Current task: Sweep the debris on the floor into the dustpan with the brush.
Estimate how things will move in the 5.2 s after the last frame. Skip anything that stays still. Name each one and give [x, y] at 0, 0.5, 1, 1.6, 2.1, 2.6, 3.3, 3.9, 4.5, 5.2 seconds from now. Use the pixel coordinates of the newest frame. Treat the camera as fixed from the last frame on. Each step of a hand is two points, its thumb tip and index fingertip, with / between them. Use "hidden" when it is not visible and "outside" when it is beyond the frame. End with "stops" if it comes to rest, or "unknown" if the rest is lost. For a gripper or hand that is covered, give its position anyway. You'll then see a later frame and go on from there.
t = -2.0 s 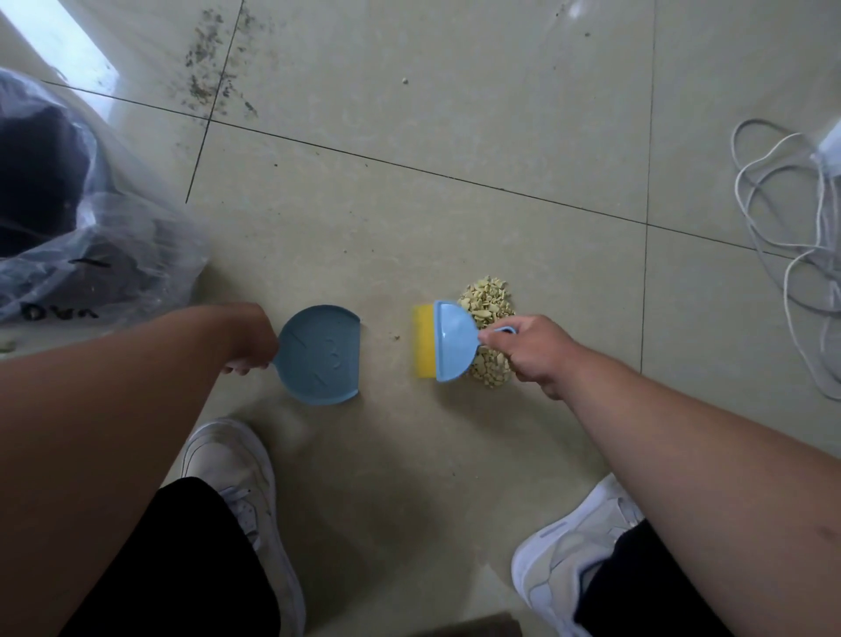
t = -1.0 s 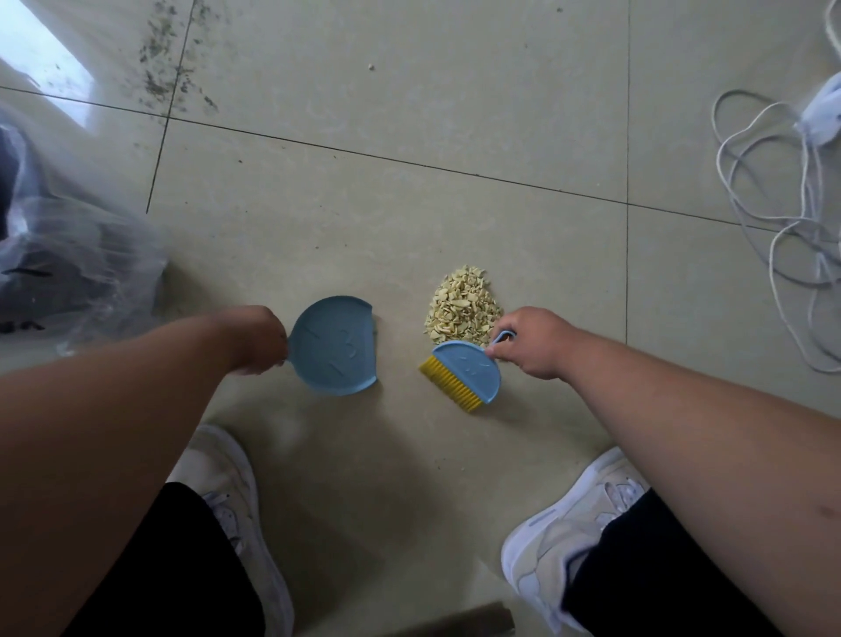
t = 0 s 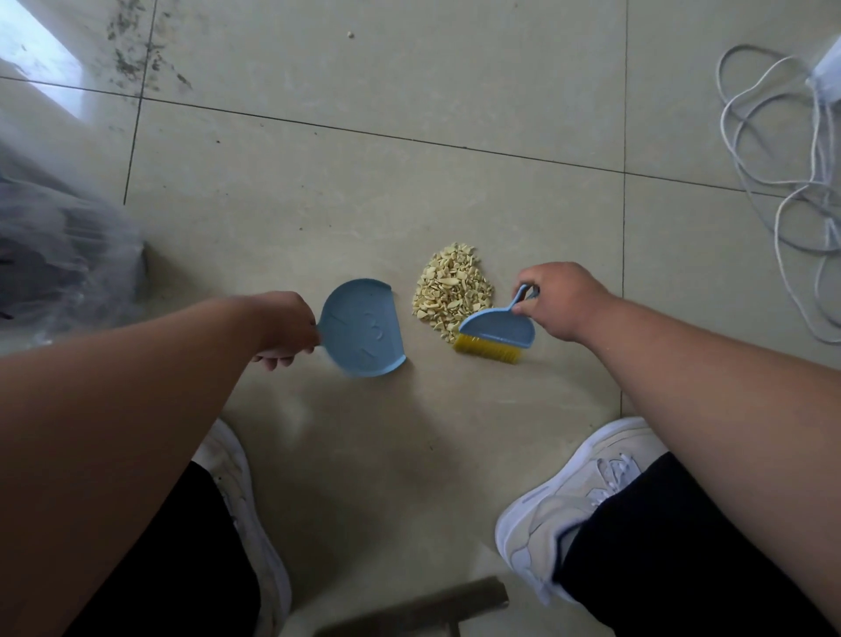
blue dustpan: [361, 328] [361, 319] [364, 306] [368, 304] [367, 304] [370, 304] [373, 304] [375, 308] [368, 311] [355, 324]
blue brush with yellow bristles: [495, 330] [555, 279] [525, 253] [446, 246] [401, 278] [517, 260] [433, 267] [513, 285] [390, 302] [514, 293]
pile of pale yellow debris: [452, 292] [452, 292] [452, 292] [445, 301] [413, 307] [448, 307] [423, 309] [441, 314] [383, 310] [401, 332]
left hand: [312, 336]/[302, 354] [315, 326]/[294, 343] [324, 307]/[322, 285] [332, 306]/[330, 285] [334, 305]/[334, 286] [336, 306]/[335, 285] [337, 308]/[339, 285] [340, 308]/[338, 286] [346, 310]/[342, 289] [306, 323]/[293, 336]
right hand: [515, 307]/[517, 302] [578, 264]/[584, 276] [530, 266]/[532, 274] [458, 257]/[448, 239] [422, 290]/[403, 272] [526, 277]/[520, 269] [448, 282]/[439, 259] [514, 306]/[515, 291] [403, 326]/[400, 306] [512, 313]/[518, 299]

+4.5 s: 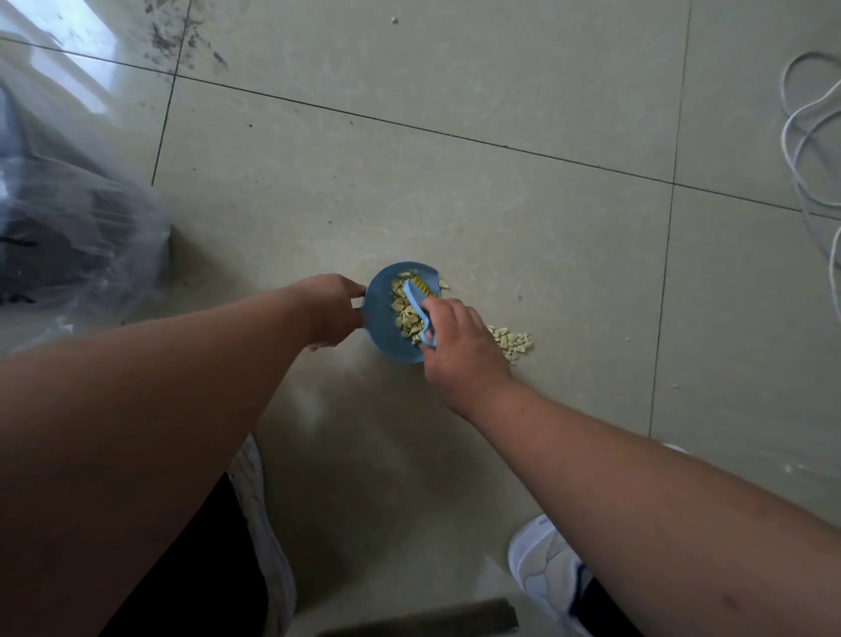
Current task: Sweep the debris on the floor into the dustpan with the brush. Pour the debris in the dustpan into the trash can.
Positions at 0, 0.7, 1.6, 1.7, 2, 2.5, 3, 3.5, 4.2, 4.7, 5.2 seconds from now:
blue dustpan: [394, 313] [380, 325] [376, 331] [375, 331] [382, 328] [404, 301] [422, 266] [323, 80] outside outside outside
blue brush with yellow bristles: [419, 306] [550, 305] [409, 309] [406, 310] [426, 308] [468, 284] [518, 251] [502, 11] outside outside outside
pile of pale yellow debris: [410, 313] [427, 336] [386, 325] [384, 324] [394, 326] [413, 300] [431, 266] [354, 102] outside outside outside
left hand: [373, 311]/[369, 288] [330, 321]/[315, 333] [340, 330]/[324, 342] [337, 331]/[319, 342] [332, 334]/[318, 343] [350, 310]/[347, 327] [352, 271]/[344, 300] [169, 80]/[158, 142] outside outside outside
right hand: [432, 333]/[429, 311] [546, 326]/[553, 312] [402, 336]/[416, 314] [400, 339]/[414, 314] [423, 322]/[432, 301] [485, 274]/[475, 278] [550, 226]/[535, 252] outside/[549, 50] outside outside outside

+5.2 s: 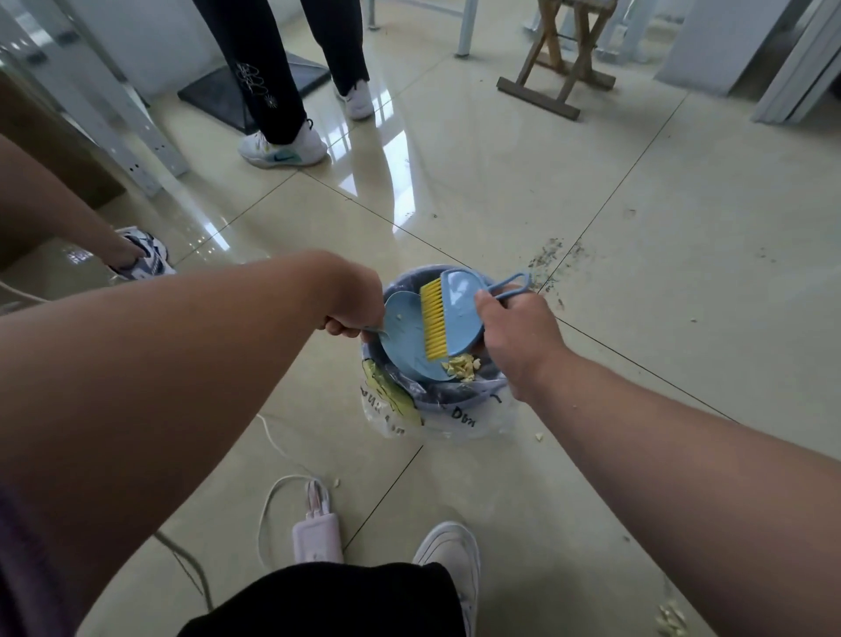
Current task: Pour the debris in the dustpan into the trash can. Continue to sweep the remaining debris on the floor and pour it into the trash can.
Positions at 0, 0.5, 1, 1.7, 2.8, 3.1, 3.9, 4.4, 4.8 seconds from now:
blue dustpan: [410, 336] [413, 335] [492, 309] [563, 335] [652, 366] [655, 430] [621, 506] [616, 538] [615, 549]
blue brush with yellow bristles: [456, 313] [453, 310] [572, 306] [639, 415] [724, 537] [789, 500] [703, 599] outside [734, 629]
left hand: [362, 322]/[353, 334] [374, 323]/[353, 334] [446, 308]/[426, 330] [512, 346]/[502, 368] [602, 373]/[587, 394] [604, 424]/[595, 442] [576, 488]/[564, 492] [586, 500]/[560, 499] [579, 518]/[554, 513]
right hand: [479, 291]/[470, 310] [482, 295]/[471, 307] [606, 307]/[596, 305] [660, 427]/[653, 429] [745, 539]/[736, 552] [821, 513]/[808, 527] outside/[713, 617] outside outside

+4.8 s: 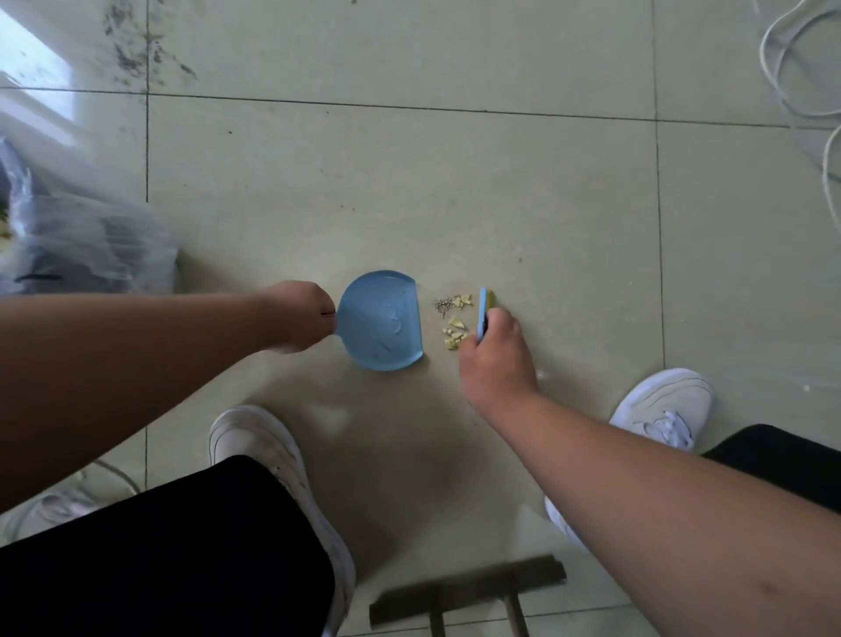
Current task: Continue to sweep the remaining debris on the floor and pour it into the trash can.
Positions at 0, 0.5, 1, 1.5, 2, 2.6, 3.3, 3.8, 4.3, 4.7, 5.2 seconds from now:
blue dustpan: [378, 320] [372, 311] [358, 331] [358, 335] [351, 305] outside outside outside outside [19, 93] [276, 166]
blue brush with yellow bristles: [485, 313] [384, 306] [528, 320] [415, 335] [384, 293] outside outside outside outside [266, 46] [405, 240]
left hand: [333, 319]/[306, 333] [338, 319]/[315, 331] [307, 329]/[288, 341] [310, 331]/[288, 345] [305, 314]/[296, 333] [27, 55]/[22, 114] outside outside outside outside [215, 203]/[212, 240]
right hand: [475, 334]/[484, 326] [384, 333]/[392, 318] [527, 343]/[532, 336] [397, 358]/[416, 342] [400, 302]/[398, 297] outside outside outside outside [308, 52]/[296, 47] [430, 242]/[428, 240]

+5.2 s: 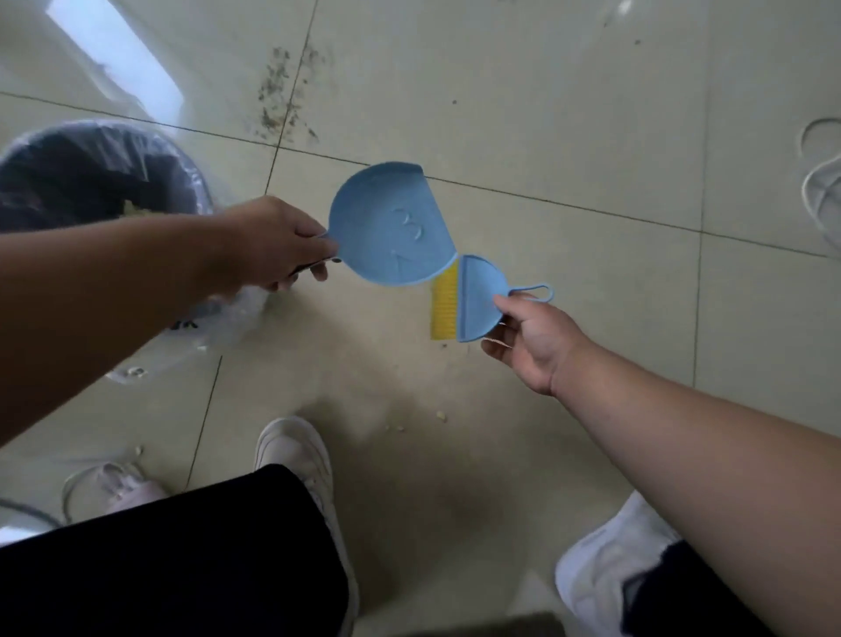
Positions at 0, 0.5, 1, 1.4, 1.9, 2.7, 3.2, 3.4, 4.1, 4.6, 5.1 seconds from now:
blue dustpan: [388, 226] [391, 322] [369, 323] [368, 332] [370, 307] [388, 325] [416, 337] stops
blue brush with yellow bristles: [472, 298] [400, 408] [453, 392] [496, 336] [444, 271] [530, 316] [564, 336] [515, 342] [485, 325] [478, 329] [498, 329]
left hand: [335, 246]/[325, 273] [341, 339]/[337, 353] [321, 337]/[320, 353] [314, 346]/[316, 361] [325, 333]/[326, 348] [339, 341]/[334, 353] [371, 341]/[357, 359] [378, 340]/[364, 359] stops
right hand: [492, 304]/[491, 302] [412, 409]/[412, 413] [470, 388]/[468, 397] [510, 328]/[507, 336] [456, 275]/[452, 277] [552, 327]/[542, 328] [566, 353]/[566, 351] [514, 361]/[516, 355] [493, 333]/[493, 335] [483, 346]/[481, 344] [511, 332]/[508, 339]

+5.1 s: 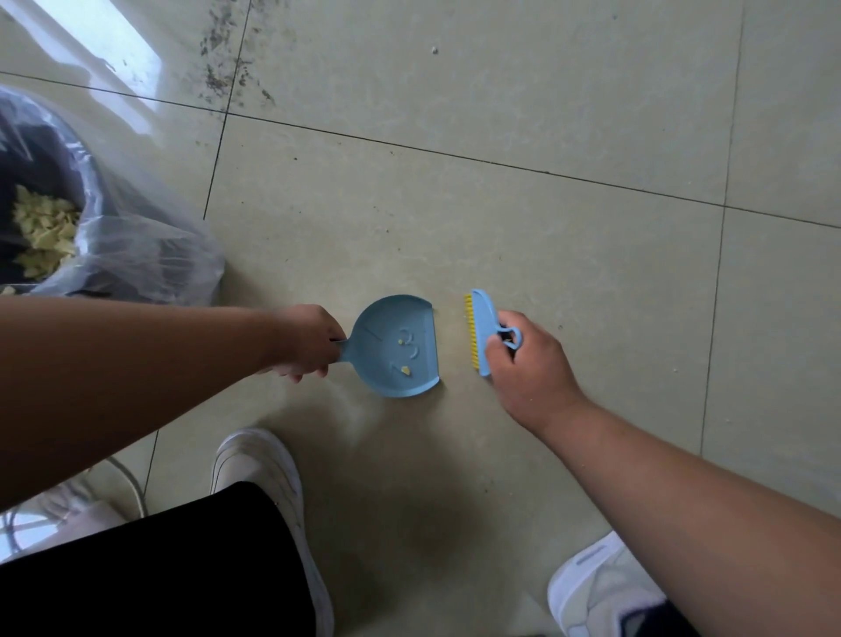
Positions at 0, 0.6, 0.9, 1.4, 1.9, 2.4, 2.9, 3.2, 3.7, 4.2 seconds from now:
blue dustpan: [394, 345] [394, 349] [394, 349] [399, 348] [396, 343] [470, 95] hidden hidden outside outside
blue brush with yellow bristles: [484, 331] [480, 329] [714, 312] [588, 337] [430, 334] [574, 49] hidden hidden outside outside
left hand: [345, 348]/[330, 370] [346, 352]/[333, 373] [345, 352]/[338, 371] [351, 353]/[339, 372] [343, 348]/[336, 371] [396, 147]/[369, 196] unknown
right hand: [497, 336]/[495, 343] [496, 334]/[487, 327] [716, 332]/[706, 340] [591, 360]/[588, 346] [447, 339]/[434, 331] outside/[623, 58] unknown

